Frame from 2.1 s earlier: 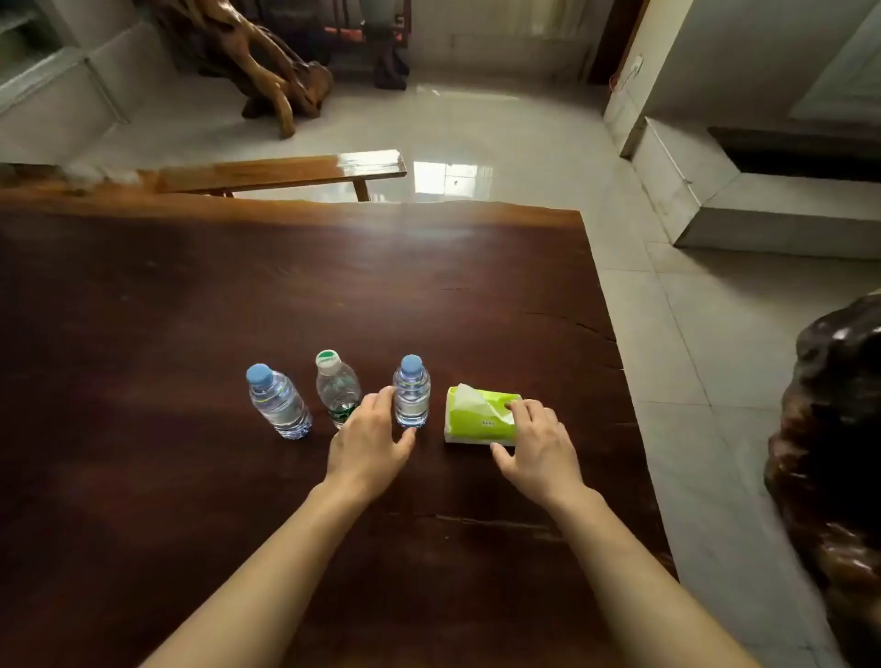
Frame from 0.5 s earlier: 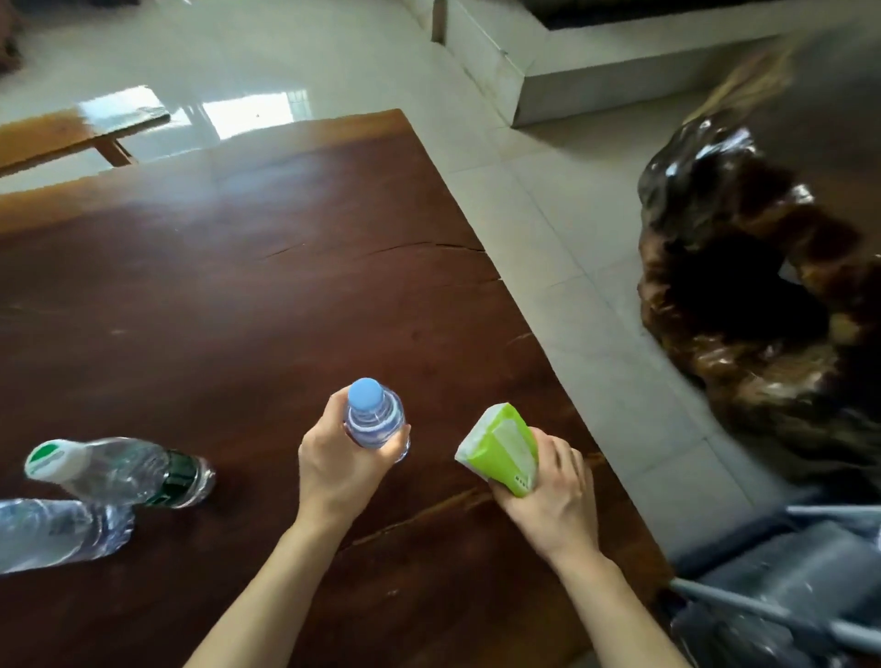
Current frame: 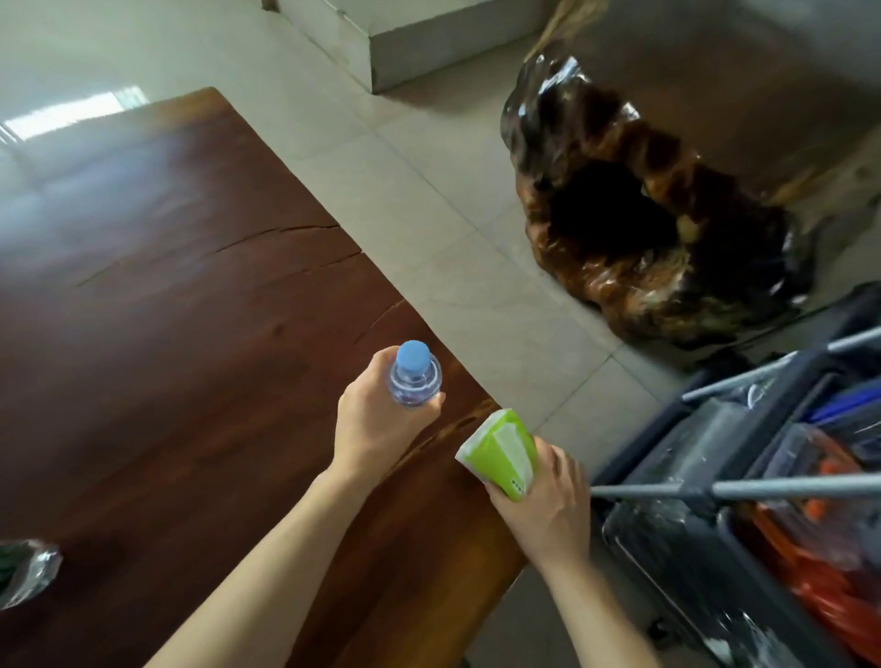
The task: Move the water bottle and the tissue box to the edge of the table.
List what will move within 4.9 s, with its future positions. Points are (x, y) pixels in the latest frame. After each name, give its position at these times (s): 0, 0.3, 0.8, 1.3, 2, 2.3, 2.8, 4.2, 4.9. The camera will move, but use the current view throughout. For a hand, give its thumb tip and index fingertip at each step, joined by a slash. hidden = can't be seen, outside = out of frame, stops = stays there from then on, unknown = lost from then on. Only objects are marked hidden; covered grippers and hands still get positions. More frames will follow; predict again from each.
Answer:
blue-capped water bottle: (414, 376) (452, 366) (455, 372) (447, 381) stops
blue-capped water bottle: outside outside outside outside outside outside outside (343, 270) (344, 284)
white-capped bottle with green label: (25, 572) (25, 572) (25, 572) (25, 572) (25, 572) outside (94, 453) (401, 314) (396, 323)
green tissue pack: (501, 455) (500, 459) (500, 460) (513, 471) stops
left hand: (439, 398)/(409, 356) (476, 391)/(449, 346) (477, 404)/(448, 343) (251, 545)/(240, 526) outside outside outside (365, 291)/(340, 254) (282, 378)/(258, 351)
right hand: (484, 481)/(528, 445) (484, 484)/(529, 446) (477, 486)/(534, 431) (378, 523)/(377, 484) outside outside (13, 525)/(40, 453) (363, 319)/(413, 302) (334, 386)/(391, 357)

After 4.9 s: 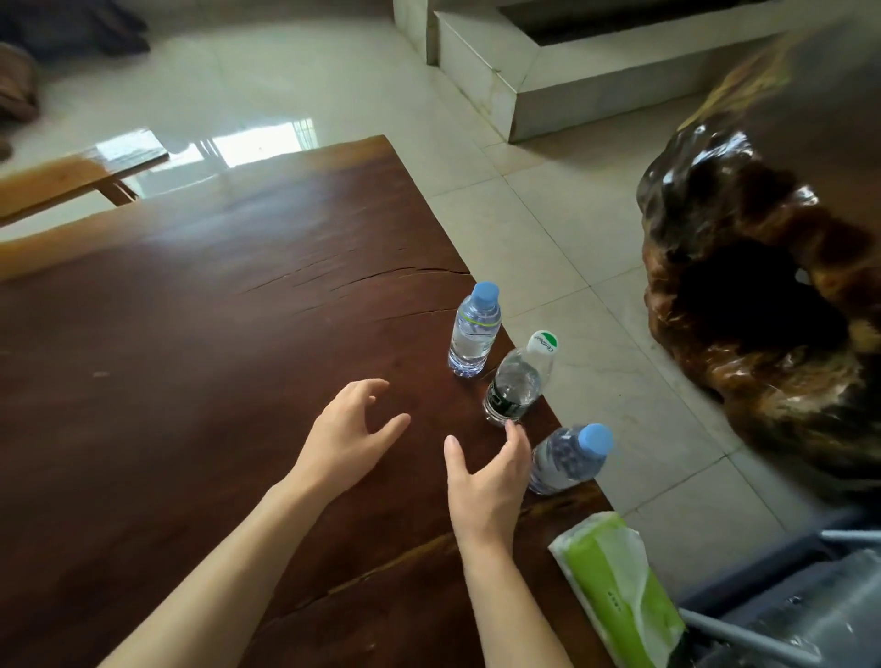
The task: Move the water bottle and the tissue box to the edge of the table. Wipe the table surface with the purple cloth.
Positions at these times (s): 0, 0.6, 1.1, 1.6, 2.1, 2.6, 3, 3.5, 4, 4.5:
purple cloth: hidden outside outside outside outside outside outside outside (458, 655) (432, 645)
left hand: (406, 418)/(389, 386) outside outside outside unknown
right hand: (450, 438)/(508, 420) outside unknown

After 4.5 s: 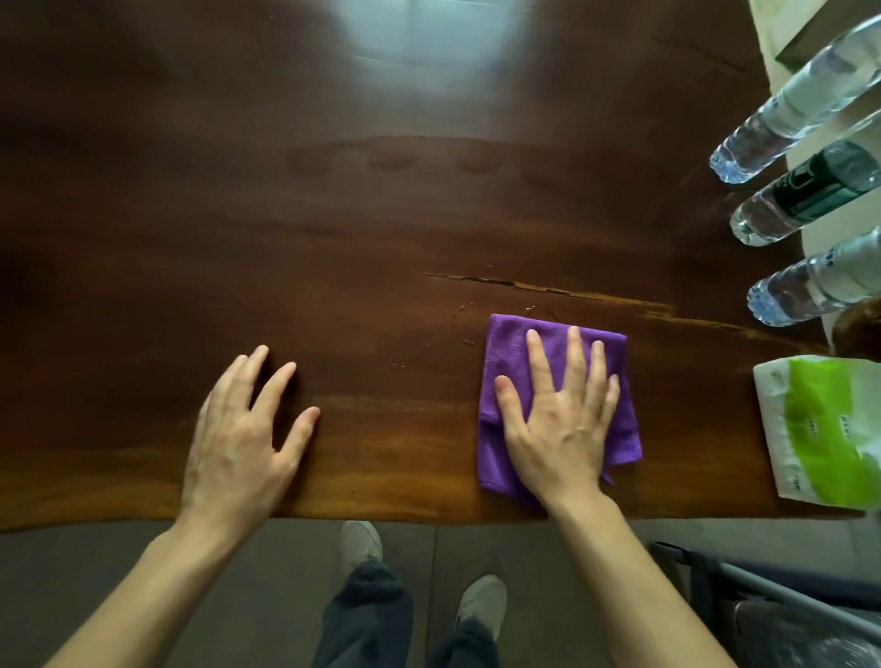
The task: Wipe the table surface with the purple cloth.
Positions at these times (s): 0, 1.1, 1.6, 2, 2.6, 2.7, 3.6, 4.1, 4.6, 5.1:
purple cloth: (556, 404) (637, 370) (425, 345) (375, 407) (582, 427) (586, 427) (433, 367) (590, 220) (512, 194) (326, 186)
left hand: (310, 413)/(285, 368) (310, 417)/(290, 367) (294, 415)/(273, 362) (291, 418)/(273, 363) (292, 419)/(272, 364) (290, 418)/(274, 362) (298, 349)/(283, 308) (321, 240)/(292, 199) (323, 243)/(292, 201) (325, 243)/(281, 190)
right hand: (505, 379)/(535, 337) (612, 338)/(639, 315) (375, 335)/(394, 290) (334, 412)/(346, 365) (545, 409)/(562, 375) (551, 403)/(568, 374) (448, 319)/(449, 281) (613, 160)/(612, 150) (484, 155)/(492, 148) (285, 179)/(288, 166)

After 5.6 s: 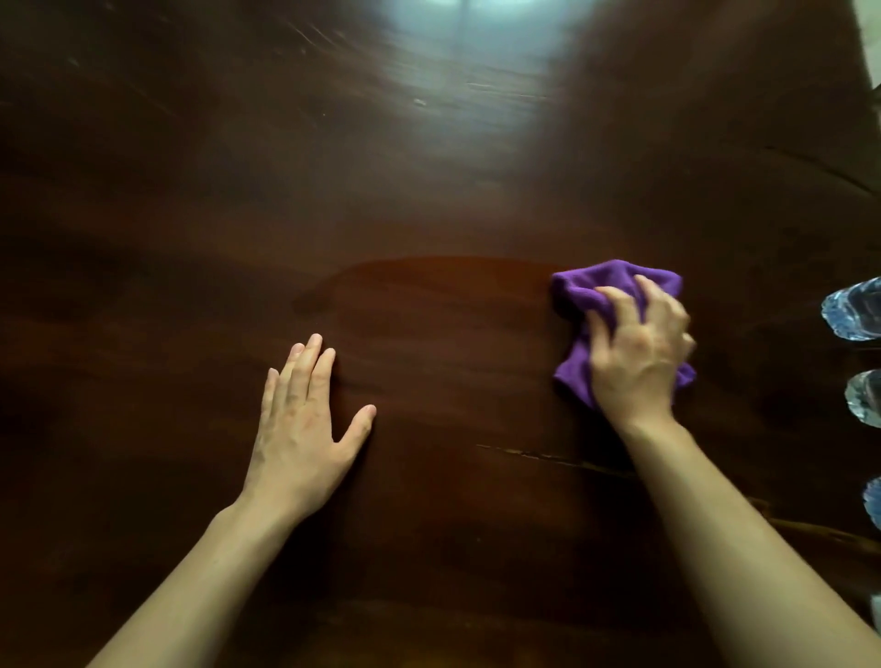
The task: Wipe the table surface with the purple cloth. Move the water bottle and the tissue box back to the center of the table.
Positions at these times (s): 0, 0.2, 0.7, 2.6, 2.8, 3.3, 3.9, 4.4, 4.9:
blue-capped water bottle: (873, 501) (873, 501) (873, 501) (873, 501) (873, 501) outside (841, 451) (591, 311) (567, 246)
green tissue pack: outside outside outside outside outside outside outside (730, 418) (654, 317)
purple cloth: (621, 331) (665, 339) (436, 318) (475, 581) stops
left hand: (369, 405)/(325, 343) (370, 404)/(325, 343) (367, 404)/(324, 341) (628, 618)/(635, 584) (768, 611)/(794, 578) outside outside/(878, 458) (662, 365)/(597, 316) (603, 289)/(560, 238)
right hand: (594, 314)/(607, 296) (641, 314)/(661, 300) (399, 303)/(408, 280) outside outside outside outside (762, 478)/(770, 394) (679, 353)/(667, 285)

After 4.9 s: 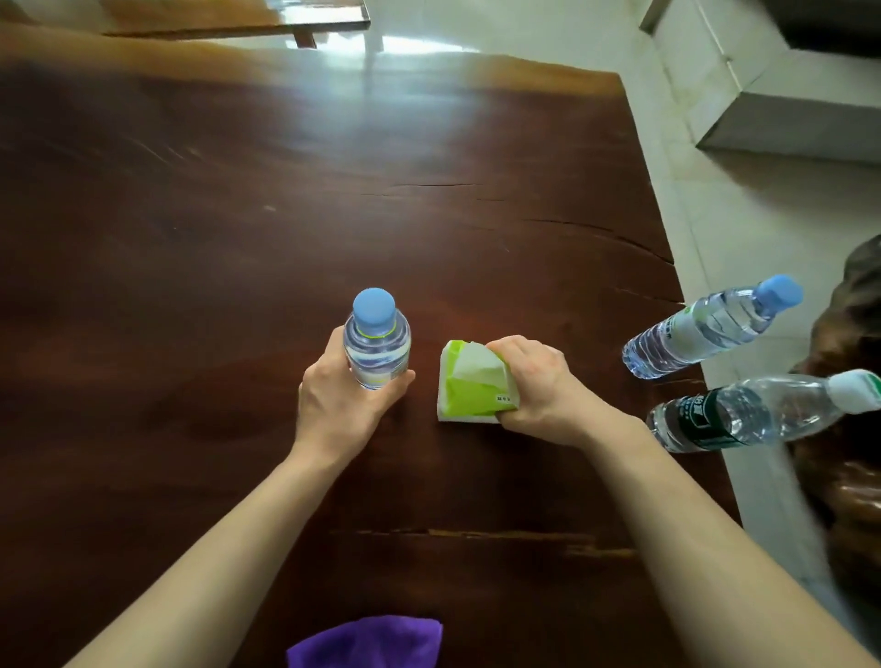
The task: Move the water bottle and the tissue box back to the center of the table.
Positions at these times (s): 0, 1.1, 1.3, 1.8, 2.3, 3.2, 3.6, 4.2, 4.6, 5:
blue-capped water bottle: (705, 329) (705, 329) (705, 329) (705, 323) (617, 447) (127, 434) (169, 357) stops
white-capped bottle with green label: (754, 412) (754, 412) (754, 412) (757, 408) (729, 489) (292, 400) (280, 338) stops
purple cloth: (369, 646) (369, 646) (369, 646) (369, 646) (369, 646) (369, 646) (369, 646) (369, 646) (369, 646) outside
left hand: (411, 375)/(372, 335) (607, 412)/(604, 379) (687, 376)/(668, 317) (729, 359)/(706, 300) (659, 484)/(623, 412) (162, 452)/(99, 413) (195, 378)/(135, 337) (205, 471)/(121, 412) (244, 641)/(238, 648) outside
right hand: (496, 416)/(484, 356) (717, 489)/(750, 476) (716, 457)/(791, 430) (728, 424)/(758, 400) (697, 522)/(725, 467) (245, 443)/(292, 383) (229, 375)/(278, 320) (281, 449)/(327, 386) (403, 600)/(414, 585) outside

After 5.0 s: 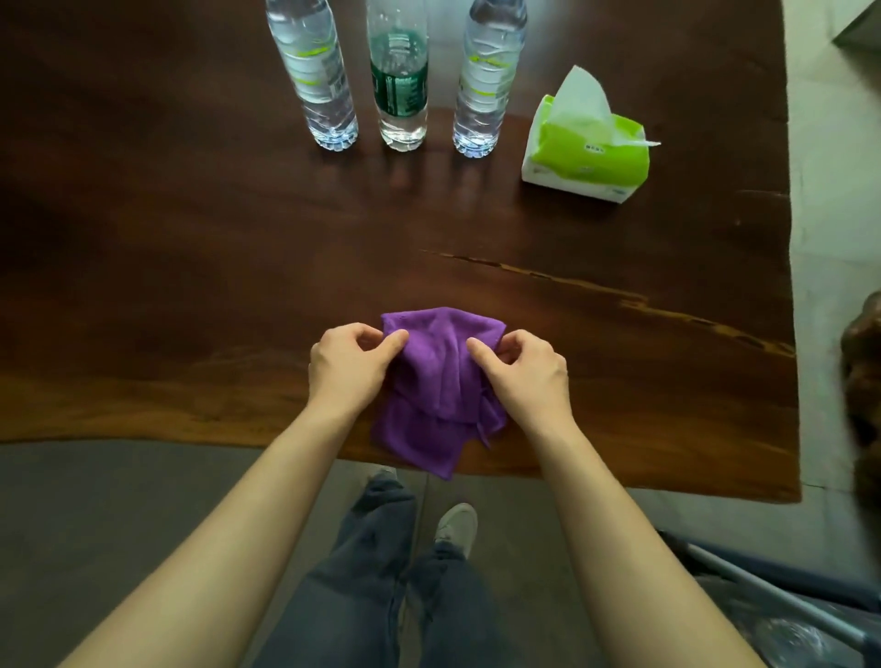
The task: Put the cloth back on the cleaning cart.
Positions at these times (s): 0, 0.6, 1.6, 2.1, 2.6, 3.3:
purple cloth: (440, 386) (473, 409) outside hidden hidden hidden
left hand: (404, 326)/(388, 342) (418, 344)/(404, 353) outside unknown
right hand: (471, 338)/(491, 353) (530, 394)/(537, 394) outside unknown

